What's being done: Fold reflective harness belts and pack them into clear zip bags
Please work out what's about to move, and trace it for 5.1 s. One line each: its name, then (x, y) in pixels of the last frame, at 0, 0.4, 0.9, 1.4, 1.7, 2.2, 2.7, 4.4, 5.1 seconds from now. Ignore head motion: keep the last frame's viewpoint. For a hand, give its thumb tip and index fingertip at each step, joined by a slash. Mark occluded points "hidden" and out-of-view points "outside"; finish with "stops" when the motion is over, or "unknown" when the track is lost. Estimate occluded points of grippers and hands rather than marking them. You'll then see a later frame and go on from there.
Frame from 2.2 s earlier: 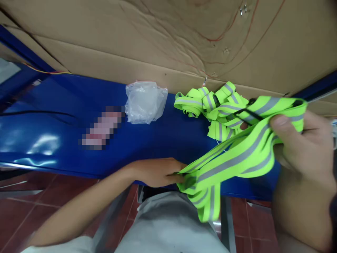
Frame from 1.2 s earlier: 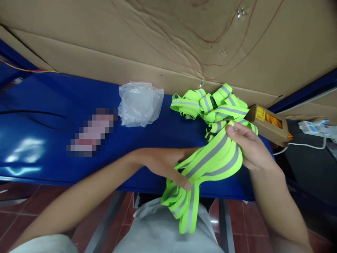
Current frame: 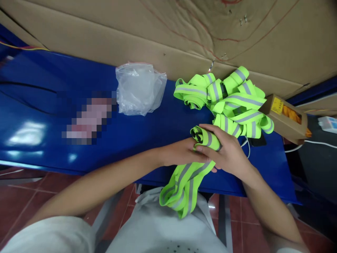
neon green reflective harness belt: (197, 160) (206, 154) (196, 158) (207, 149) (205, 149) (210, 143) (209, 143) (208, 127) (208, 127)
left hand: (216, 165)/(220, 168) (214, 172)/(217, 175) (212, 168)/(216, 169) (218, 169)/(216, 156) (216, 168)/(217, 159) (215, 172)/(212, 166) (209, 167)/(213, 166) (202, 130)/(187, 121) (213, 136)/(205, 113)
right hand: (197, 147)/(199, 127) (220, 127)/(219, 139) (193, 154)/(195, 126) (202, 138)/(204, 124) (204, 137)/(204, 130) (214, 137)/(212, 127) (216, 126)/(211, 121) (213, 125)/(218, 113) (208, 129)/(204, 119)

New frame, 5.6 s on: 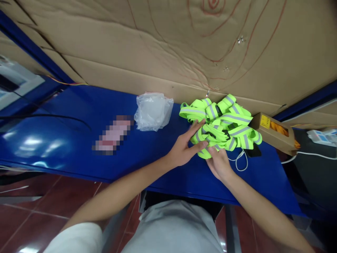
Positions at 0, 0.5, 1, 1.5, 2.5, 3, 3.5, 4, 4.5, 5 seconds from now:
neon green reflective harness belt: (210, 139) (217, 137) (211, 137) (203, 141) (196, 156) (194, 164) (193, 178) (202, 158) (195, 162) (193, 157)
clear zip bag: hidden (161, 112) (165, 155) (166, 155) (176, 161) (176, 177) (195, 174) (202, 153) (196, 159) (194, 153)
left hand: (210, 144)/(208, 124) (158, 122)/(161, 106) (187, 166)/(182, 137) (189, 160)/(183, 133) (197, 179)/(192, 134) (199, 177)/(195, 142) (214, 150)/(213, 145) (197, 133)/(207, 133) (196, 145)/(201, 144) (186, 134)/(194, 140)
right hand: (208, 144)/(203, 134) (213, 139)/(212, 129) (204, 145)/(209, 130) (203, 149)/(205, 132) (200, 159)/(193, 155) (200, 167)/(196, 155) (211, 155)/(202, 159) (211, 151)/(216, 156) (208, 152)/(211, 148) (210, 145)/(210, 145)

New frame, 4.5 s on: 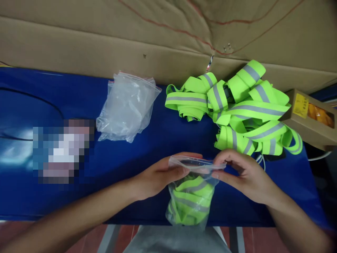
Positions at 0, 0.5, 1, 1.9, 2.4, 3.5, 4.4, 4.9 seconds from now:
neon green reflective harness belt: (192, 200) (188, 192) (188, 193) (191, 203) (192, 209) (193, 210) (136, 145) hidden
clear zip bag: (193, 192) (190, 183) (190, 183) (192, 194) (193, 200) (193, 206) (139, 139) hidden
left hand: (193, 169)/(200, 158) (176, 147)/(190, 151) (176, 149)/(191, 149) (186, 161)/(198, 158) (190, 169)/(201, 164) (193, 183)/(194, 189) (131, 130)/(134, 111) unknown
right hand: (212, 175)/(217, 169) (216, 161)/(215, 160) (215, 164)/(215, 164) (210, 171)/(211, 173) (206, 174)/(207, 177) (202, 183)/(200, 183) (245, 155)/(228, 153) (211, 177)/(202, 174)

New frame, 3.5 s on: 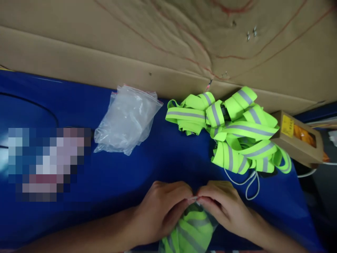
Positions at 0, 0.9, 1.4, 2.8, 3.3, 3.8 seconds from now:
neon green reflective harness belt: (190, 232) (143, 169) hidden (21, 116) stops
clear zip bag: (190, 226) (147, 163) hidden (24, 110) stops
neon green reflective harness belt: (250, 151) (250, 151) (250, 151) (304, 135) (144, 197) (173, 217)
left hand: (191, 201)/(192, 208) (135, 148)/(138, 127) unknown
right hand: (200, 201)/(198, 201) (242, 174)/(225, 170) (209, 194)/(201, 192) (199, 207)/(197, 202) (223, 231)/(216, 232) (193, 199)/(184, 185)

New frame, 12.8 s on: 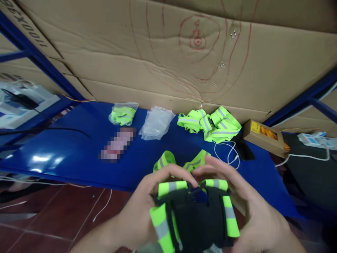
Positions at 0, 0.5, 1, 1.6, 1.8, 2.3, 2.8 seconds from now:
neon green reflective harness belt: (192, 204) (193, 168) (199, 149) (194, 163) (195, 159) (187, 158) (188, 153)
left hand: (193, 208)/(193, 187) (201, 173)/(202, 170) (212, 139)/(207, 130) (204, 147)/(205, 136) (202, 142)/(206, 134) (189, 123)/(201, 125) (191, 130)/(204, 132)
right hand: outside/(206, 166) (215, 158)/(206, 160) (211, 114)/(203, 99) (199, 137)/(195, 121) (198, 129)/(198, 123) (196, 136)/(186, 121) (197, 126)/(190, 117)

